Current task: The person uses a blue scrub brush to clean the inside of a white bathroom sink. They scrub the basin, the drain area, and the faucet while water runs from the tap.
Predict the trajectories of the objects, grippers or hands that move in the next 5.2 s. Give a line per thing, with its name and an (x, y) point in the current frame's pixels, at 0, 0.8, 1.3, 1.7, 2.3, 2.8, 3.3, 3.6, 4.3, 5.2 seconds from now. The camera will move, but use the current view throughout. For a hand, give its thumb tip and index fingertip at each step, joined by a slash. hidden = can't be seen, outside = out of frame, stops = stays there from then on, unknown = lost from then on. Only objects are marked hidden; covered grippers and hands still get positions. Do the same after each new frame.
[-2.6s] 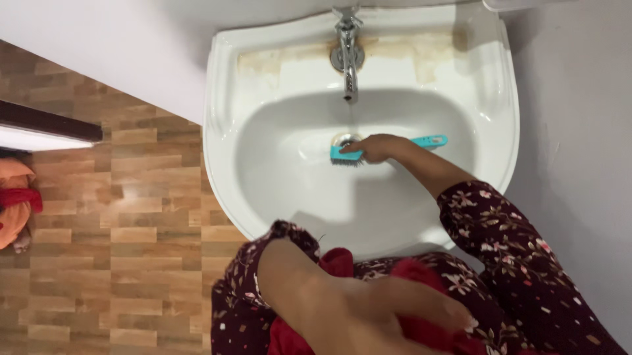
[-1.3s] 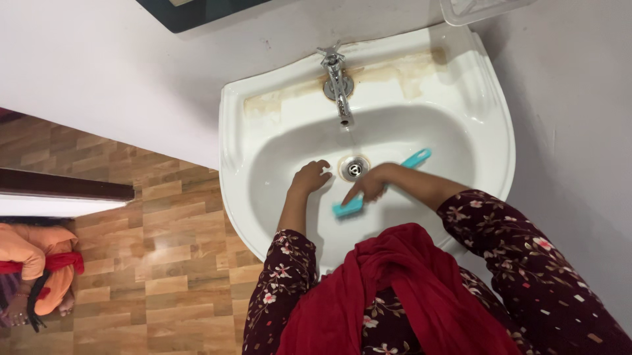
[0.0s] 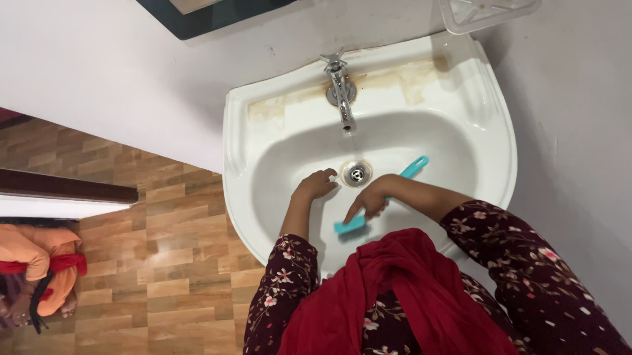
blue scrub brush: (382, 195) (409, 153) (405, 155) (405, 154) (394, 166) (396, 169) (398, 162) (388, 168) (386, 175) (381, 193)
right hand: (372, 216)/(349, 216) (380, 168)/(363, 162) (389, 168)/(366, 160) (384, 172)/(365, 164) (376, 178)/(356, 176) (373, 185)/(354, 184) (379, 174)/(360, 171) (368, 178)/(346, 176) (368, 189)/(352, 191) (365, 211)/(346, 212)

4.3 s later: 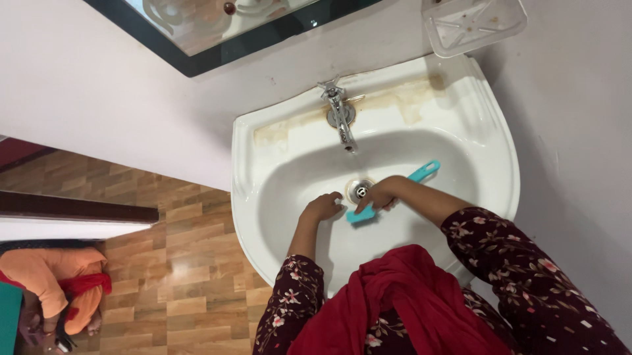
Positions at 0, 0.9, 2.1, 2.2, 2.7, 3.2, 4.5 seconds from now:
blue scrub brush: (394, 192) (389, 210) (406, 176) (393, 196) (386, 205) (387, 210) (407, 179)
right hand: (375, 207)/(360, 209) (373, 229)/(355, 230) (378, 185)/(361, 177) (375, 213)/(355, 210) (374, 223)/(350, 224) (377, 224)/(352, 224) (382, 187)/(362, 181)

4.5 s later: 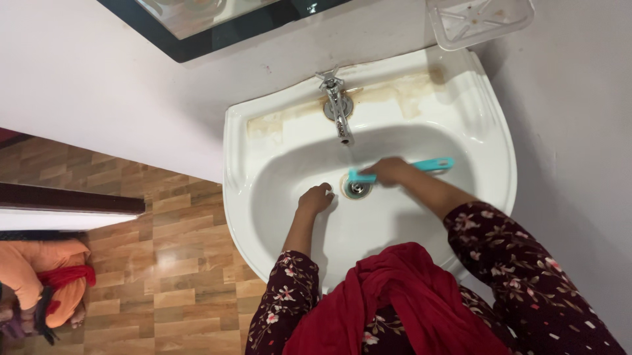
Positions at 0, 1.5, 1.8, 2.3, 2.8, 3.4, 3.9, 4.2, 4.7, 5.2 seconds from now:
blue scrub brush: (402, 171) (391, 186) (404, 166) (403, 166) (391, 178) (405, 168) (408, 162) (379, 205) (384, 195) (384, 197)
right hand: (376, 179)/(356, 173) (370, 209)/(349, 200) (366, 182)/(359, 166) (365, 181)/(356, 166) (371, 193)/(348, 185) (380, 177)/(361, 171) (382, 173)/(363, 162) (366, 226)/(342, 224) (371, 212)/(347, 210) (369, 216)/(346, 211)

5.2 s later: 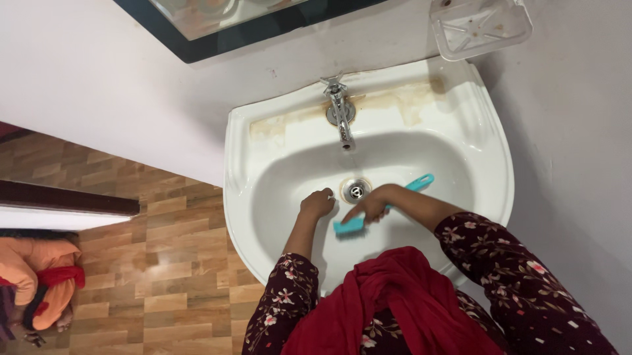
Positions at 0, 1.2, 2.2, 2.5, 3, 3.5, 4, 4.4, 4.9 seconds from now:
blue scrub brush: (384, 204) (403, 174) (375, 210) (395, 175) (407, 171) (399, 181) (401, 174) (392, 181) (391, 183)
left hand: (332, 200)/(330, 195) (332, 199)/(330, 195) (330, 197)/(329, 194) (329, 198)/(328, 196) (330, 198)/(329, 196) (334, 198)/(332, 197) (342, 208)/(338, 190) (338, 212)/(335, 197) (344, 216)/(344, 199)
right hand: (369, 223)/(346, 217) (373, 184)/(354, 176) (356, 238)/(333, 229) (374, 186)/(352, 178) (386, 183)/(362, 170) (376, 195)/(356, 187) (381, 191)/(354, 187) (372, 196)/(345, 196) (371, 200)/(347, 202)

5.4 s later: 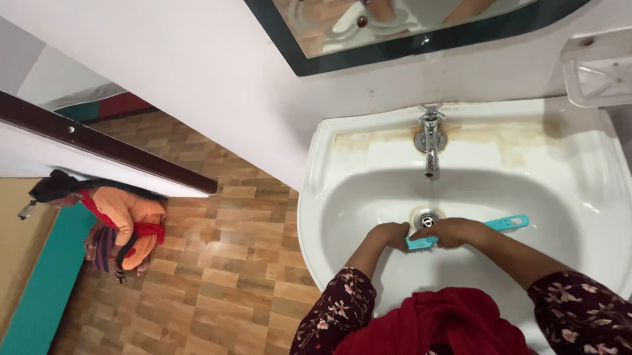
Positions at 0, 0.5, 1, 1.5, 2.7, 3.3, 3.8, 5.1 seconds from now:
blue scrub brush: (468, 232) (463, 227) (458, 230) stops
left hand: (404, 253)/(403, 234) (401, 245)/(404, 231) (396, 238)/(400, 228) (389, 234)/(396, 224) (389, 234)/(393, 227) (381, 224)/(388, 222) (394, 226)/(391, 219) (389, 246)/(390, 233)

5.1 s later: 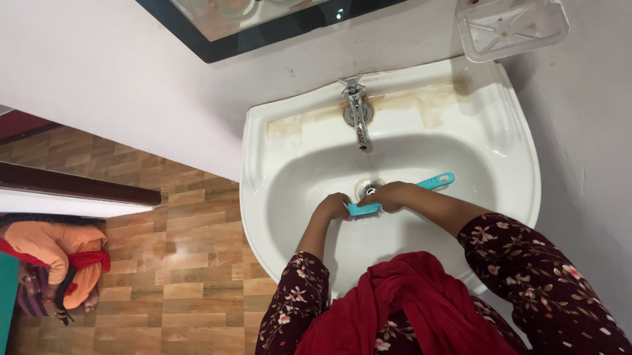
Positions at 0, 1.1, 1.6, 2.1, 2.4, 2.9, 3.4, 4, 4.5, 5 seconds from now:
blue scrub brush: (402, 194) (401, 193) (401, 194) (401, 193) (401, 193) (401, 195) (401, 194) (401, 195) (401, 195) (413, 178)
left hand: (349, 221)/(348, 209) (349, 222)/(348, 211) (349, 221)/(347, 210) (350, 221)/(347, 211) (349, 219)/(348, 210) (349, 219)/(347, 210) (347, 219)/(347, 209) (344, 208)/(343, 204) (344, 209)/(340, 208) (327, 200)/(330, 200)
right hand: (390, 204)/(359, 205) (389, 204)/(358, 205) (390, 203)/(358, 206) (386, 206)/(358, 207) (387, 206)/(359, 207) (387, 205)/(358, 207) (388, 207)/(359, 208) (390, 203)/(358, 206) (390, 204)/(358, 206) (392, 188)/(370, 183)

